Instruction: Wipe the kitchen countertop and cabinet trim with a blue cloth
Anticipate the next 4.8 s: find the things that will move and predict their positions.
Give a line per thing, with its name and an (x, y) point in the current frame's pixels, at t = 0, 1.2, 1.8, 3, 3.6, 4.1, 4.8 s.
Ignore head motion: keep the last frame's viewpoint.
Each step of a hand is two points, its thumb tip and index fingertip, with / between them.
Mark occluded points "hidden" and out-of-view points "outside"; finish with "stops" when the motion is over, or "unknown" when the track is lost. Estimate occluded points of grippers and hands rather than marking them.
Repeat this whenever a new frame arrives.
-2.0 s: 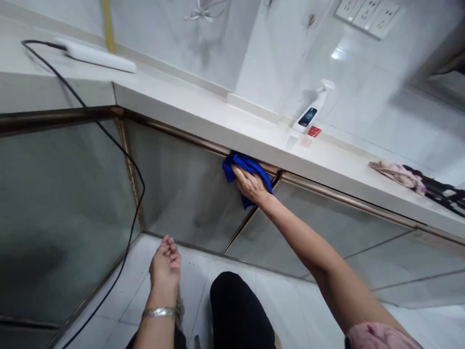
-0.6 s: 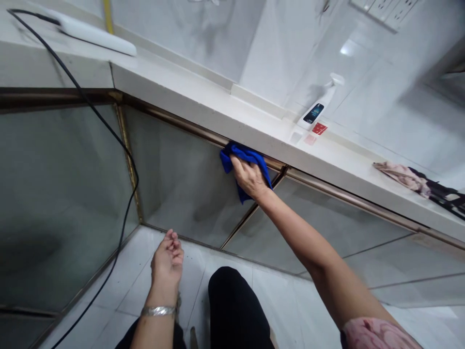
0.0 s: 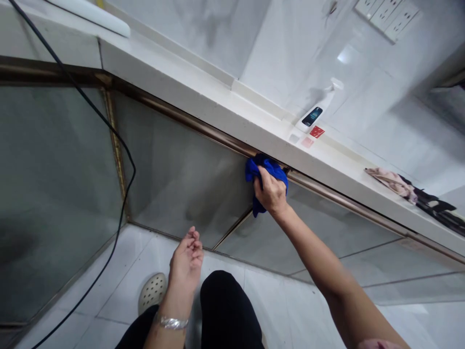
blue cloth: (266, 176) (283, 183) (278, 181) (256, 167) (246, 163) (274, 177) (264, 172)
left hand: (197, 240)/(193, 230) (184, 239)/(177, 229) (198, 236)/(194, 226) (206, 237)/(204, 227) (212, 232)/(209, 222) (204, 229)/(200, 220) (210, 233)/(206, 225)
right hand: (256, 177)/(255, 166) (276, 184)/(277, 171) (268, 183)/(268, 170) (243, 170)/(241, 155) (238, 168)/(231, 154) (266, 184)/(261, 174) (254, 170)/(250, 158)

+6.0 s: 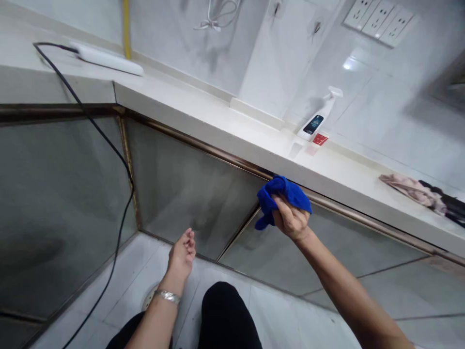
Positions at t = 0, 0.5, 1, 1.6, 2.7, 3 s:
blue cloth: (282, 197) (254, 181) (208, 162) (262, 201) (226, 219) (217, 224)
left hand: (192, 239)/(190, 231) (199, 244)/(197, 235) (180, 242)/(176, 233) (190, 245)/(187, 239) (194, 244)/(197, 234) (206, 238)/(208, 231)
right hand: (272, 204)/(266, 196) (247, 184)/(243, 172) (201, 164)/(192, 154) (253, 209)/(251, 195) unknown

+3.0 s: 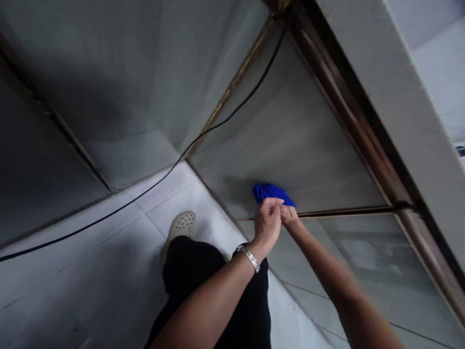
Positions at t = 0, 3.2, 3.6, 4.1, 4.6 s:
blue cloth: (272, 195) hidden (252, 228) (251, 226) (249, 225)

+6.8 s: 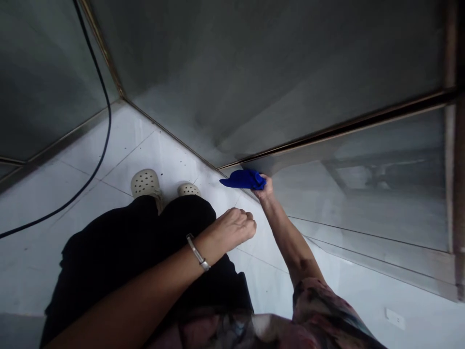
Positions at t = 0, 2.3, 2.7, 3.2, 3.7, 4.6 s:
blue cloth: (243, 179) (299, 152) (395, 137) (324, 138) (339, 43) (288, 188)
left hand: (243, 223)/(244, 228) (223, 188)/(229, 191) (223, 188)/(228, 191) (216, 192)/(223, 195) (217, 193)/(226, 198) (259, 196)/(253, 156)
right hand: (257, 172)/(257, 173) (334, 131)/(336, 134) outside (334, 127)/(349, 110) (338, 17)/outside (329, 181)/(312, 168)

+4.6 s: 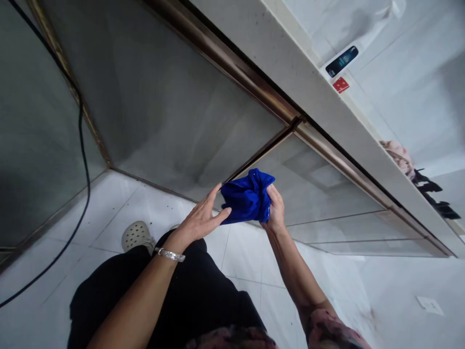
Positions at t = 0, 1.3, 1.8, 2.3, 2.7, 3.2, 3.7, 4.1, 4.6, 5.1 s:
blue cloth: (247, 197) (225, 227) (225, 237) (250, 184) (218, 154) (220, 205) (192, 196) (167, 171) (166, 170) (230, 196)
left hand: (229, 209)/(220, 184) (229, 217)/(227, 221) (227, 211)/(223, 216) (209, 227)/(210, 229) (204, 228)/(208, 227) (210, 234)/(213, 223) (207, 229)/(208, 218) (209, 222)/(211, 216) (204, 221)/(207, 220) (213, 226)/(215, 221)
right hand: (267, 184)/(258, 179) (226, 247)/(223, 234) (234, 227)/(226, 231) (256, 185)/(265, 177) (215, 168)/(212, 159) (213, 211)/(208, 214) (188, 202)/(182, 206) (163, 177)/(160, 178) (166, 179)/(161, 177) (228, 203)/(224, 205)

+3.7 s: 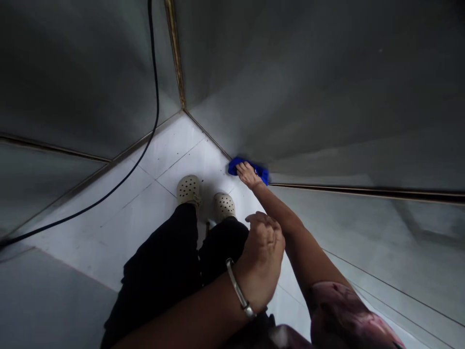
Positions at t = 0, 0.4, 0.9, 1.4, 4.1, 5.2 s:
blue cloth: (248, 170) (237, 133) (236, 131) (298, 196) outside outside
left hand: (267, 243)/(269, 224) (273, 237)/(275, 224) (268, 235)/(268, 227) (276, 244)/(277, 233) (269, 223)/(258, 213) (265, 223)/(256, 212)
right hand: (242, 174)/(235, 174) (231, 139)/(226, 139) (232, 143)/(227, 138) (291, 204)/(284, 201) outside outside

